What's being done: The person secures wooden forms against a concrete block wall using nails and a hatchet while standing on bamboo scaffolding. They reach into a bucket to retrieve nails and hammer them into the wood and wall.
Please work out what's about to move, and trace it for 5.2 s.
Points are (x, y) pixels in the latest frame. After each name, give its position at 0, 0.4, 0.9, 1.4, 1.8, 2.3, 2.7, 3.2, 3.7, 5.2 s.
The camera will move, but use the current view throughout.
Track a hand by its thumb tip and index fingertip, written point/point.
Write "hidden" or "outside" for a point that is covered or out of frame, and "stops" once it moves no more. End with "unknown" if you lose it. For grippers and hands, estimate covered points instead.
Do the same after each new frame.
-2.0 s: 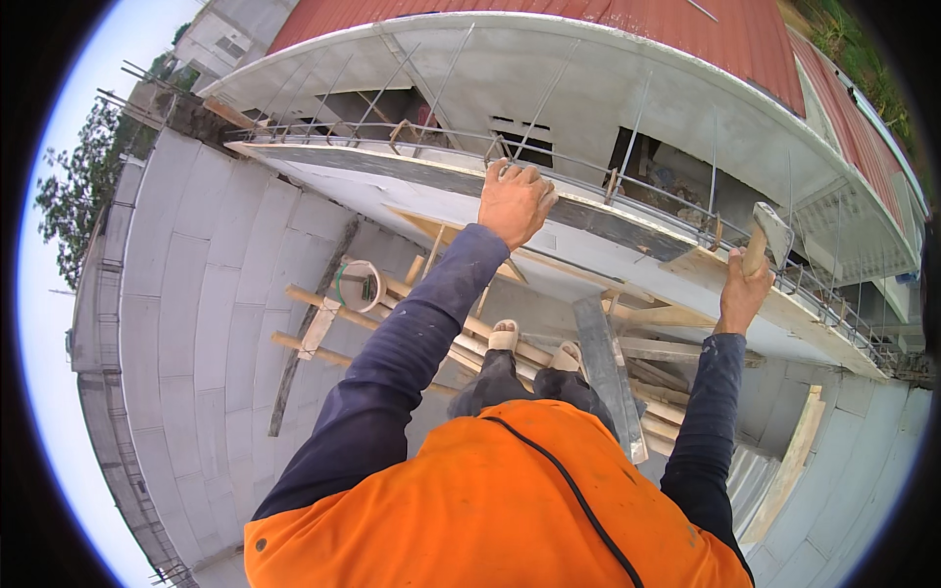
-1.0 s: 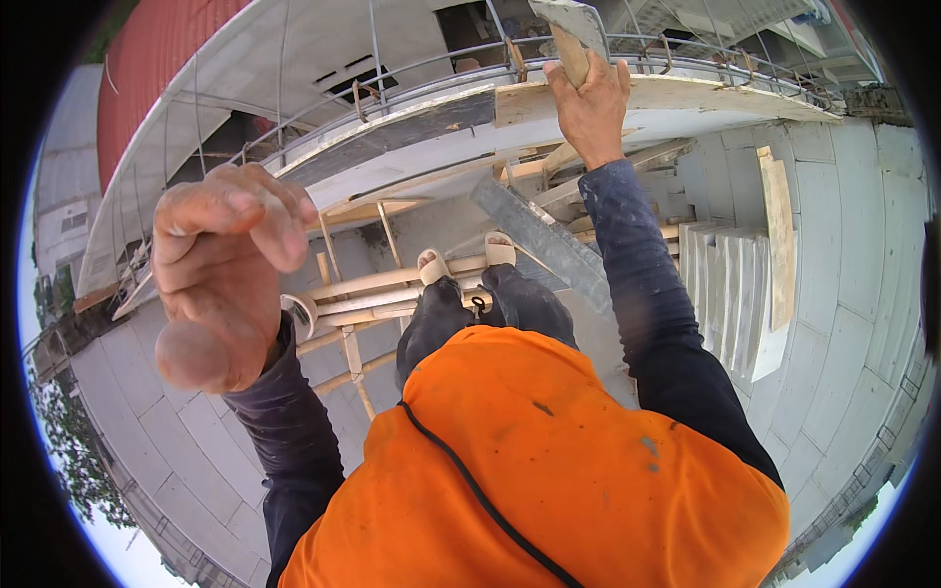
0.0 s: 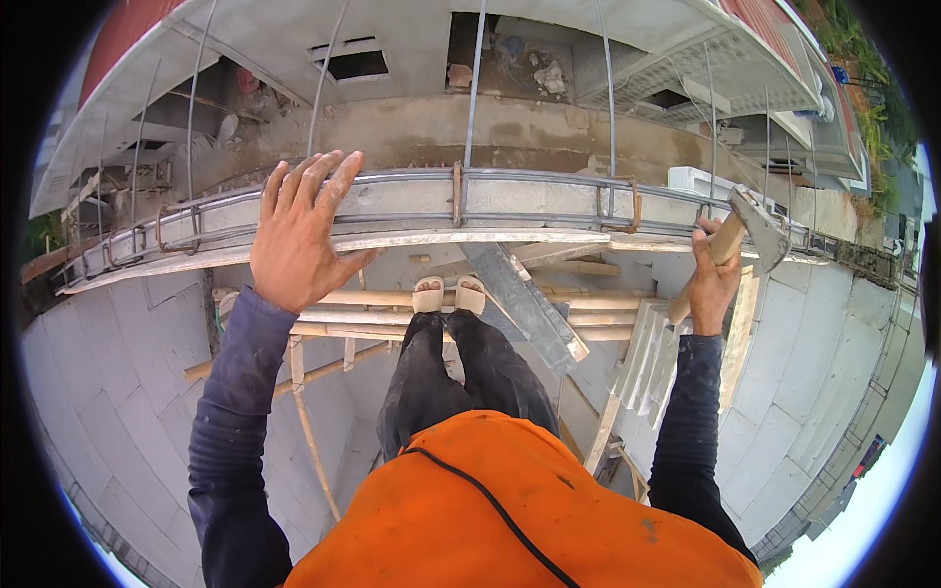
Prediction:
wooden-handled hatchet: (731, 237) (735, 235) (734, 224) (737, 228) (726, 215) (595, 385) (510, 457) (671, 410) (717, 396) (716, 400)
left hand: (362, 250)/(360, 152) (369, 242)/(365, 150) (383, 231)/(367, 146) (385, 232)/(371, 143) (372, 231)/(367, 143) (351, 214)/(350, 131) (325, 213)/(328, 123) (549, 213)/(610, 144) (504, 218)/(570, 133) (534, 236)/(590, 147)
right hand: (698, 232)/(711, 219) (703, 231)/(709, 225) (704, 223)/(711, 214) (702, 226)/(708, 217) (691, 219)/(709, 216) (573, 391)/(584, 394) (503, 449)/(500, 454) (666, 414)/(659, 412) (722, 375)/(710, 381) (713, 356)/(703, 351)

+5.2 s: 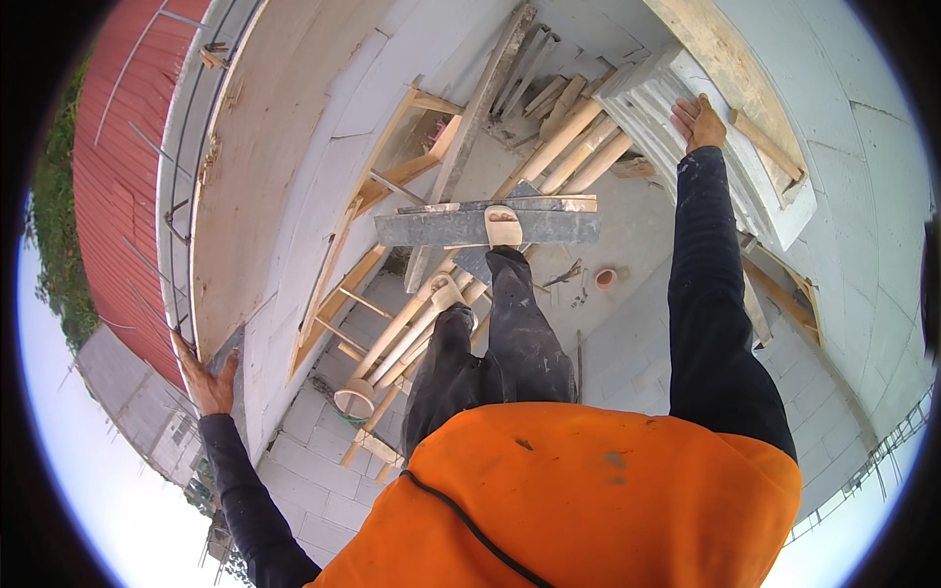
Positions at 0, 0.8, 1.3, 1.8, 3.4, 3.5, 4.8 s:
bundle of dark gray form boards: (485, 225) (482, 224) (478, 237) (484, 150) (412, 284) (416, 280) (527, 343)
right hand: (702, 96)/(688, 98) (482, 226)/(483, 195) (482, 237)/(480, 219) (520, 218)/(534, 201) (495, 328)/(461, 260) (507, 334)/(465, 261) (545, 403)/(558, 343)

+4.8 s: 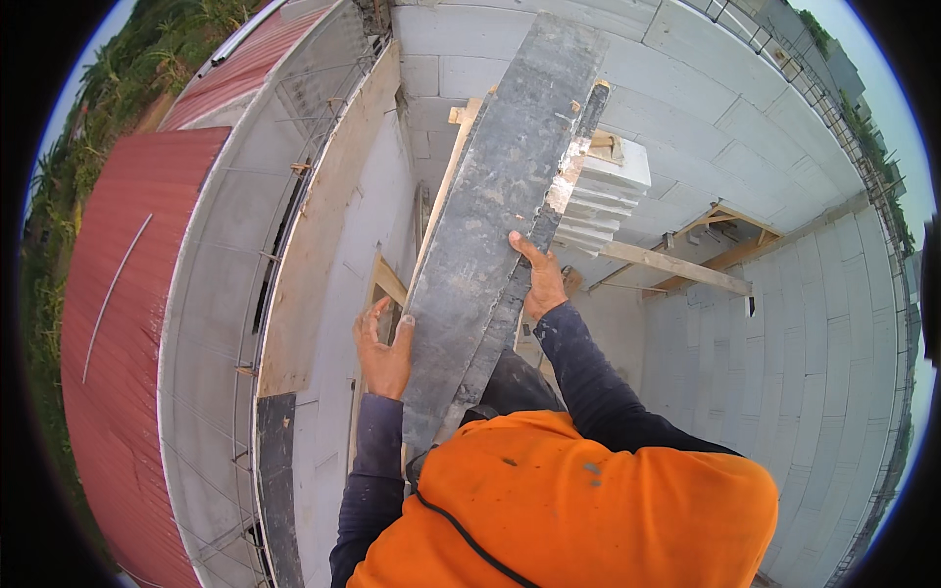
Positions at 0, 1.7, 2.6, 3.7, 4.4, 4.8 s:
wooden-handled hatchet: (603, 144) (566, 118) (559, 118) hidden hidden (508, 124)
bundle of dark gray form boards: (493, 235) (588, 226) (571, 160) hidden hidden hidden
left hand: (404, 323)/(386, 304) (531, 129)/(533, 117) (523, 134)/(521, 122) (286, 367)/(237, 351) (309, 374)/(253, 347) (309, 380)/(257, 350)
right hand: (516, 236)/(510, 234) (644, 224)/(636, 228) (605, 171)/(597, 194) (294, 143)/(294, 131) (307, 140)/(316, 137) (310, 143)/(318, 139)

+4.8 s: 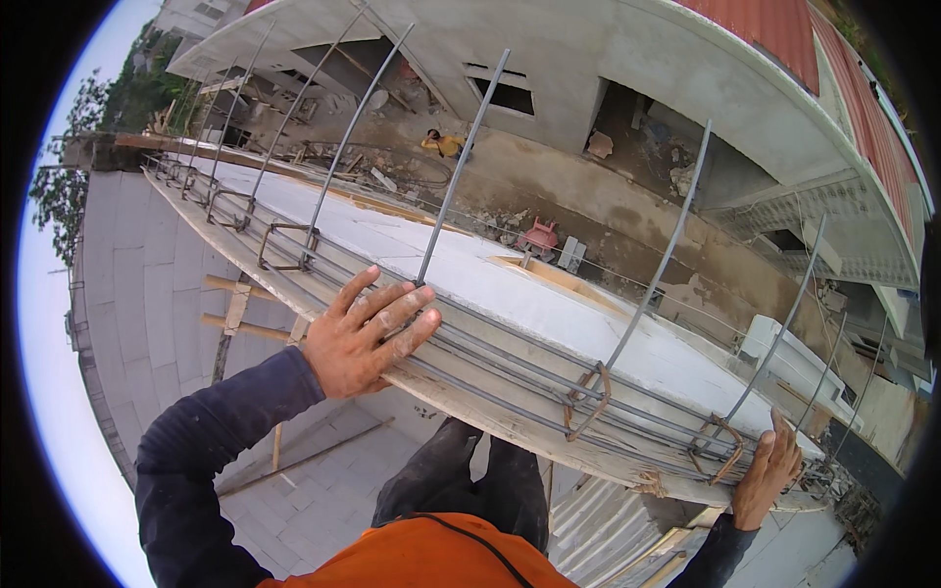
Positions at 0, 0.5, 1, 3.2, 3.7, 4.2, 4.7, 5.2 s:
right hand: (770, 433)/(777, 415) (768, 431)/(776, 414) (770, 429)/(778, 408) (773, 424)/(780, 402) (772, 424)/(780, 402) (773, 420)/(778, 399) (776, 423)/(781, 402) (787, 408)/(798, 390)

